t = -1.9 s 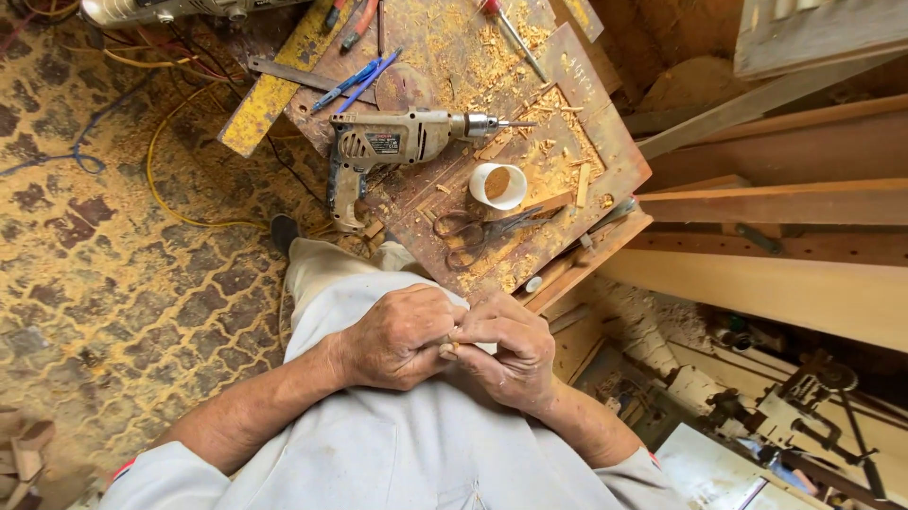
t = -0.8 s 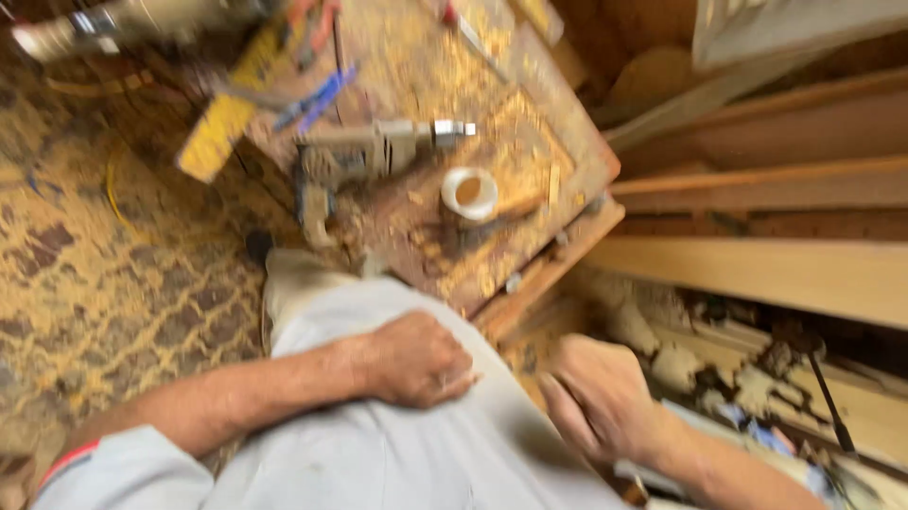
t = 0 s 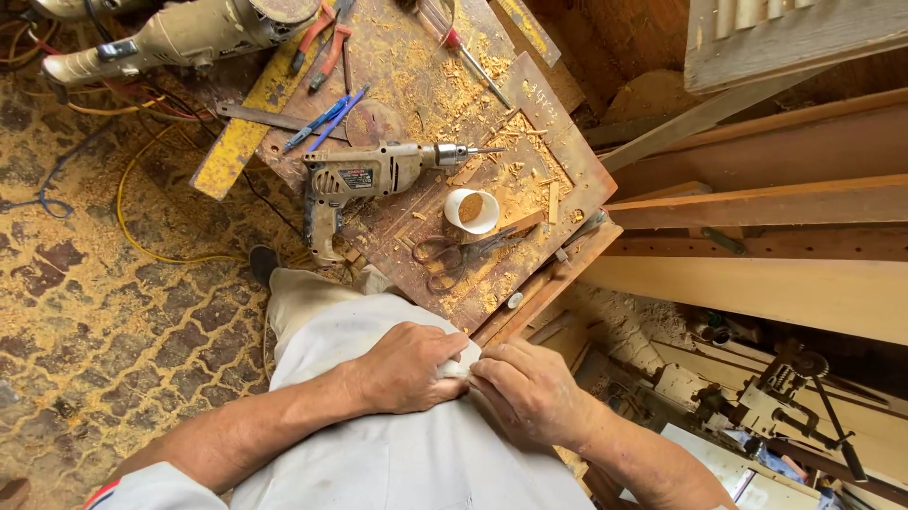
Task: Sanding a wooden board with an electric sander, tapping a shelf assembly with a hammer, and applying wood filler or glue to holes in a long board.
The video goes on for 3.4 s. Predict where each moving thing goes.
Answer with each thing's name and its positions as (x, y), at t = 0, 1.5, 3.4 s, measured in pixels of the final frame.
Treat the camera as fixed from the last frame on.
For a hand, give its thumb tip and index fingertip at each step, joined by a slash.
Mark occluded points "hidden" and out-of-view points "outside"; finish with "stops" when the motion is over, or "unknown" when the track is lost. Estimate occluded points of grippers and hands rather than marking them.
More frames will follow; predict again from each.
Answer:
small white glue bottle: (458, 363) (461, 360) (119, 334)
left hand: (465, 389)/(454, 358) (463, 375)/(452, 365) (91, 338)/(128, 347)
right hand: (473, 386)/(475, 369) (484, 364)/(484, 354) unknown

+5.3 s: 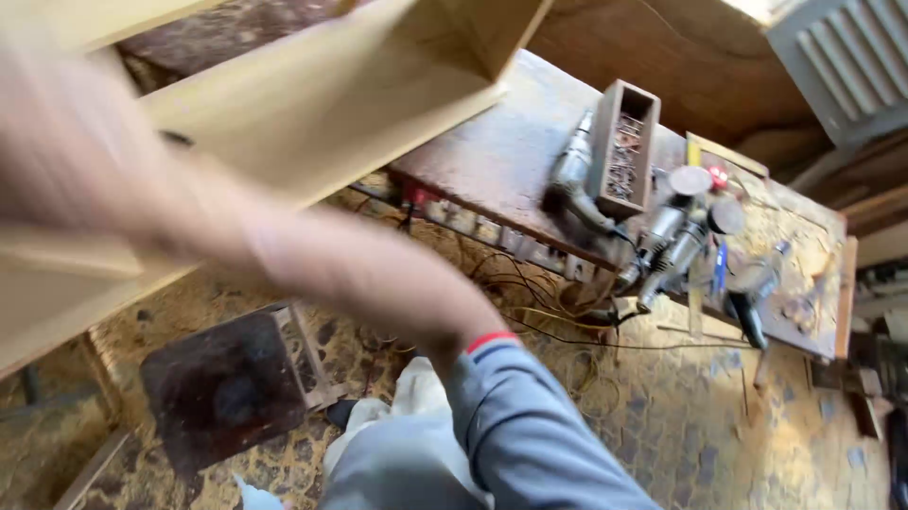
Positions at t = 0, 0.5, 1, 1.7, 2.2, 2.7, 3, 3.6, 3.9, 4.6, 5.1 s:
small white glue bottle: hidden (340, 376) (452, 392) (543, 351) (558, 356) (547, 376) (563, 380) (402, 458) outside outside outside
round greenish sanding disc: hidden hidden hidden hidden (747, 261) (738, 258) (748, 254) (564, 254) (146, 255) outside outside
right hand: outside (619, 431)/(616, 444) (535, 442)/(533, 450) (721, 284)/(772, 283) (718, 265)/(739, 252) (715, 266)/(732, 251) (753, 243)/(749, 240) (547, 287)/(528, 291) (187, 205)/(83, 221) outside outside

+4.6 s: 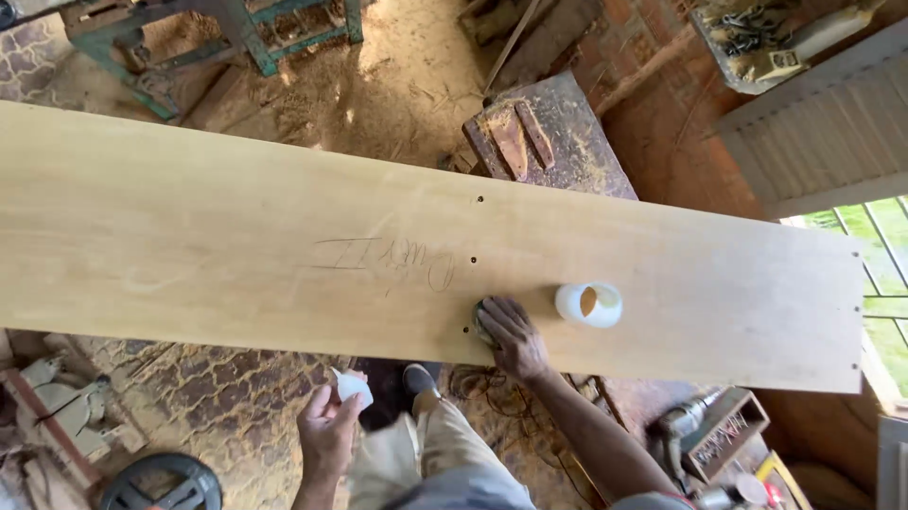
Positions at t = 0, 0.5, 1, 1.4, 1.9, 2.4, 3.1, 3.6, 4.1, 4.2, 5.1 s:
small white glue bottle: (352, 388) (330, 290) (340, 267) stops
white plastic cup of sawdust: (589, 303) (589, 303) (589, 303) (589, 303) (568, 281) (526, 250) (618, 274) (622, 261) stops
round greenish sanding disc: (490, 320) (493, 297) (508, 284) (508, 287) (508, 287) (508, 287) (508, 287) (540, 270) (563, 247) stops
left hand: (356, 397)/(352, 375) (339, 294)/(328, 277) (345, 269)/(333, 258) (344, 272)/(333, 260) (349, 268)/(338, 255) (353, 273)/(339, 257) (350, 271)/(340, 256) (352, 269)/(339, 253) (352, 271)/(339, 258) stops
right hand: (491, 343)/(477, 315) (490, 310)/(482, 286) (475, 297)/(493, 267) (500, 327)/(511, 308) (546, 289)/(605, 269) (523, 280)/(535, 227) (581, 288)/(638, 279) (475, 326)/(500, 282) (420, 282)/(460, 231) (424, 250)/(466, 205) (428, 397)/(447, 336)

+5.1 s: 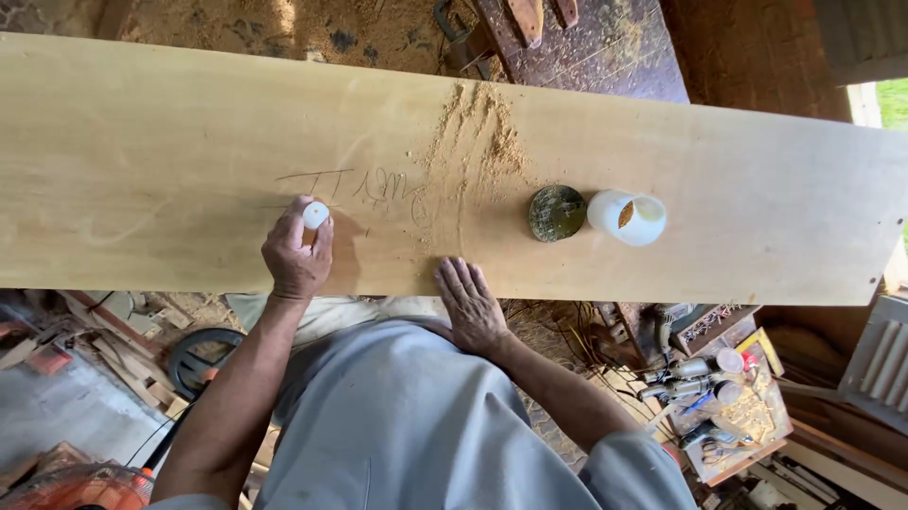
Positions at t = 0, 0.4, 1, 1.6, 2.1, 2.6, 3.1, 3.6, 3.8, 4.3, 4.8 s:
right hand: (423, 327)/(439, 267) (431, 313)/(449, 255) (405, 309)/(417, 252) (380, 190)/(419, 124) (483, 174)/(553, 143) (421, 163)/(478, 107) (433, 172)/(475, 114) (449, 194)/(493, 128) (444, 248)/(499, 200) (431, 260)/(471, 202) (427, 241)/(474, 193)

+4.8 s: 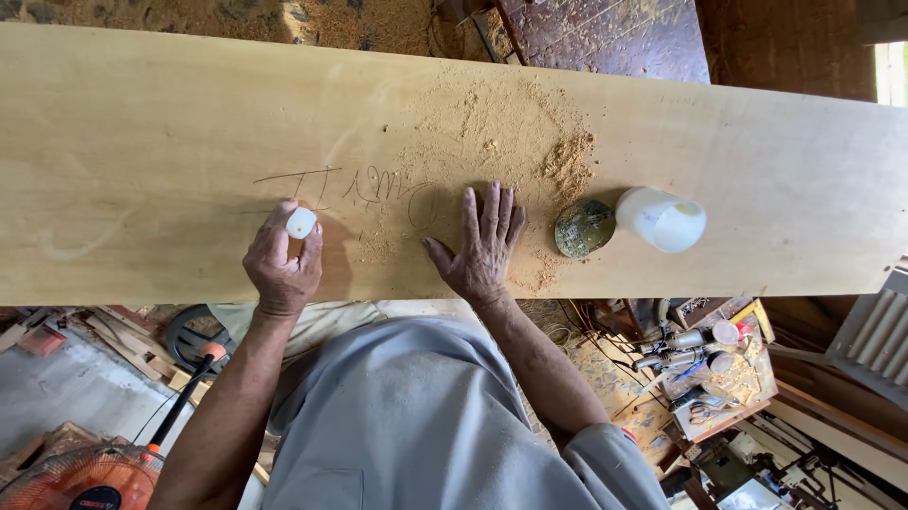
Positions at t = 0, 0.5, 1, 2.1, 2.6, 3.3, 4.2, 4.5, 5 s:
small white glue bottle: (301, 224) (301, 218) (305, 219) (302, 217) (331, 261) (384, 295) (387, 289) (383, 288) (425, 299)
left hand: (315, 221)/(295, 205) (316, 219)/(296, 205) (319, 220)/(300, 208) (315, 219)/(296, 205) (343, 266)/(333, 246) (394, 307)/(380, 299) (399, 304)/(387, 293) (394, 300)/(377, 297) (429, 314)/(419, 303)
right hand: (426, 238)/(477, 187) (438, 237)/(473, 180) (452, 313)/(489, 265) (449, 302)/(456, 264) (353, 309)/(375, 243) (456, 314)/(500, 265) (439, 277)/(470, 222) (439, 242)/(466, 184) (501, 254)/(532, 224)

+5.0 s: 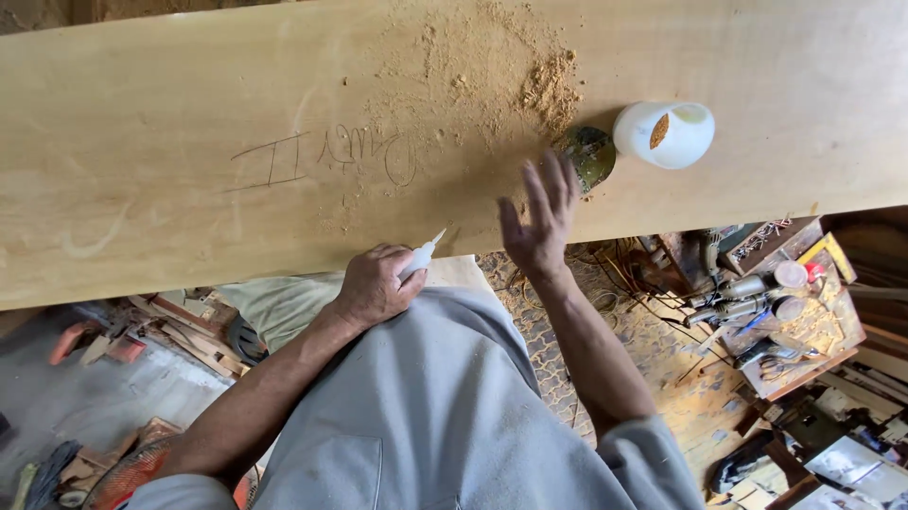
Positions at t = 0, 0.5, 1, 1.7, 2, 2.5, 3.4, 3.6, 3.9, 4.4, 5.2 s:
small white glue bottle: (418, 258) (421, 254) (426, 251) (427, 252) (424, 253) (412, 190) (413, 179) (415, 178) (415, 182) (413, 178) (417, 171)
left hand: (424, 273)/(414, 263) (425, 266)/(407, 275) (428, 267)/(408, 278) (427, 264)/(405, 280) (426, 267)/(405, 279) (419, 201)/(410, 204) (421, 189)/(411, 200) (422, 190)/(411, 199) (422, 192)/(410, 202) (418, 189)/(408, 199) (423, 181)/(415, 184)
right hand: (493, 202)/(517, 162) (566, 218)/(593, 192) stops

